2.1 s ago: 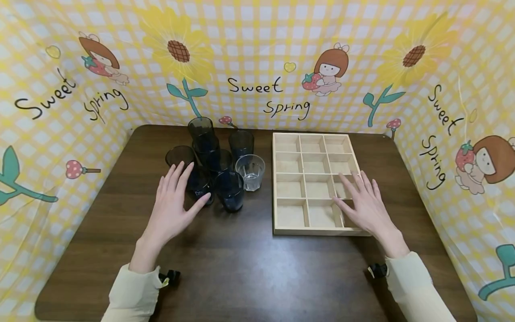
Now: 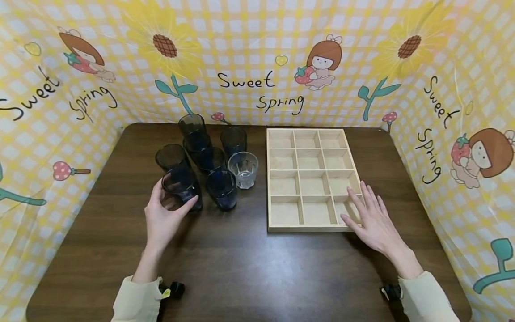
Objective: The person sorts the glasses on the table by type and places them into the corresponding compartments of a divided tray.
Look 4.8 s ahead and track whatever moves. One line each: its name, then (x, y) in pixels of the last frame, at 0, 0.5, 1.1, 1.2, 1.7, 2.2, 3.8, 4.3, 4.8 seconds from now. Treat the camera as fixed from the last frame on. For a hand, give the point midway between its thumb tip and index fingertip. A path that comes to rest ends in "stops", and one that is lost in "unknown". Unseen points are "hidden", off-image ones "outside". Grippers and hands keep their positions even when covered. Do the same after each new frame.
dark smoky glass tumbler: (183, 189) (179, 181) (244, 156) (252, 152) (282, 137) (291, 128) (285, 126) (281, 129) (282, 130)
left hand: (177, 185) (177, 178) (238, 153) (246, 147) (273, 130) (283, 119) (277, 121) (274, 125) (273, 126)

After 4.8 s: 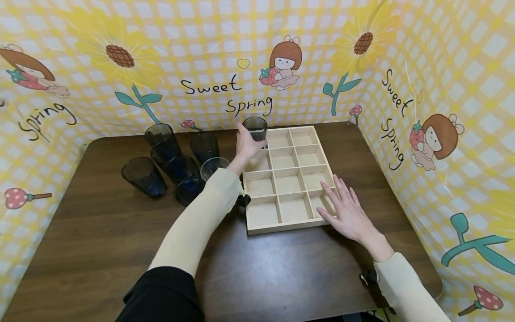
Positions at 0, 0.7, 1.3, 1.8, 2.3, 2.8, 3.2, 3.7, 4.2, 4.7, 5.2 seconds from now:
dark smoky glass tumbler: (189, 203) (189, 203) (189, 203) (189, 203) (189, 203) (187, 197) (191, 201) (203, 196) (225, 178) (245, 161) (251, 153)
left hand: (246, 128) (237, 134) (193, 168) (177, 182) (181, 192) (187, 196) (189, 200) (201, 196) (222, 176) (238, 158) (243, 150)

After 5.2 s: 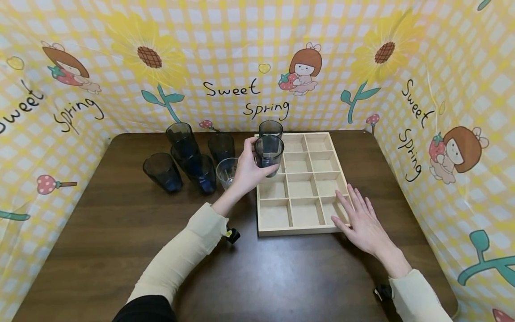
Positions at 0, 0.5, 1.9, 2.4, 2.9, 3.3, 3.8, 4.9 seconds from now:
left hand: (260, 152) (261, 148) (265, 155) (264, 152) (203, 151) (153, 153) (148, 161) (151, 171)

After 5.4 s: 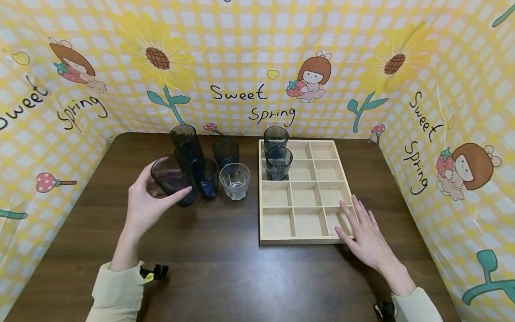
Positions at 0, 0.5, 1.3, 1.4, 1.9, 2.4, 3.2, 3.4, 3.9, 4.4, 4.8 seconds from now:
dark smoky glass tumbler: (174, 180) (206, 182) (262, 181) (265, 180) (277, 182) (279, 186) stops
left hand: (172, 175) (202, 178) (255, 177) (257, 175) (269, 180) (272, 186) (267, 184) (255, 181) (200, 171) (187, 173) (195, 180)

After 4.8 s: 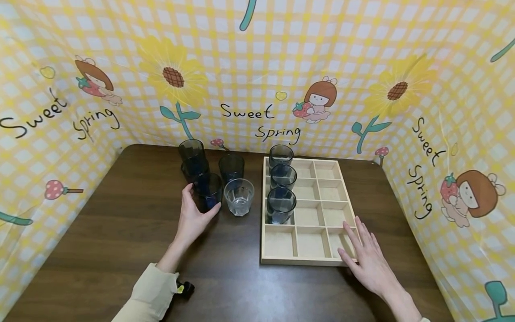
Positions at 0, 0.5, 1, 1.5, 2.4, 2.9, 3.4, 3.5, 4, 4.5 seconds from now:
dark smoky glass tumbler: (208, 191) (208, 191) (207, 193) (206, 202) (242, 218) (272, 228) (281, 229) stops
left hand: (200, 192) (202, 191) (201, 194) (202, 201) (236, 219) (264, 229) (273, 231) stops

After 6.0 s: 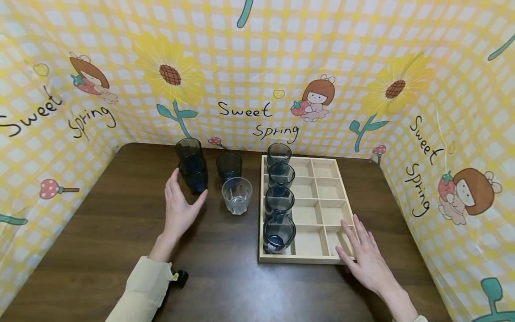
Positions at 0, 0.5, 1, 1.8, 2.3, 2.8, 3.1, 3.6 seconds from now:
dark smoky glass tumbler: (194, 175) (194, 175) (194, 173) (200, 169) (226, 157) (267, 150) (288, 148) (305, 146)
left hand: (185, 180) (188, 173) (188, 170) (196, 168) (222, 156) (261, 150) (281, 146) (298, 142)

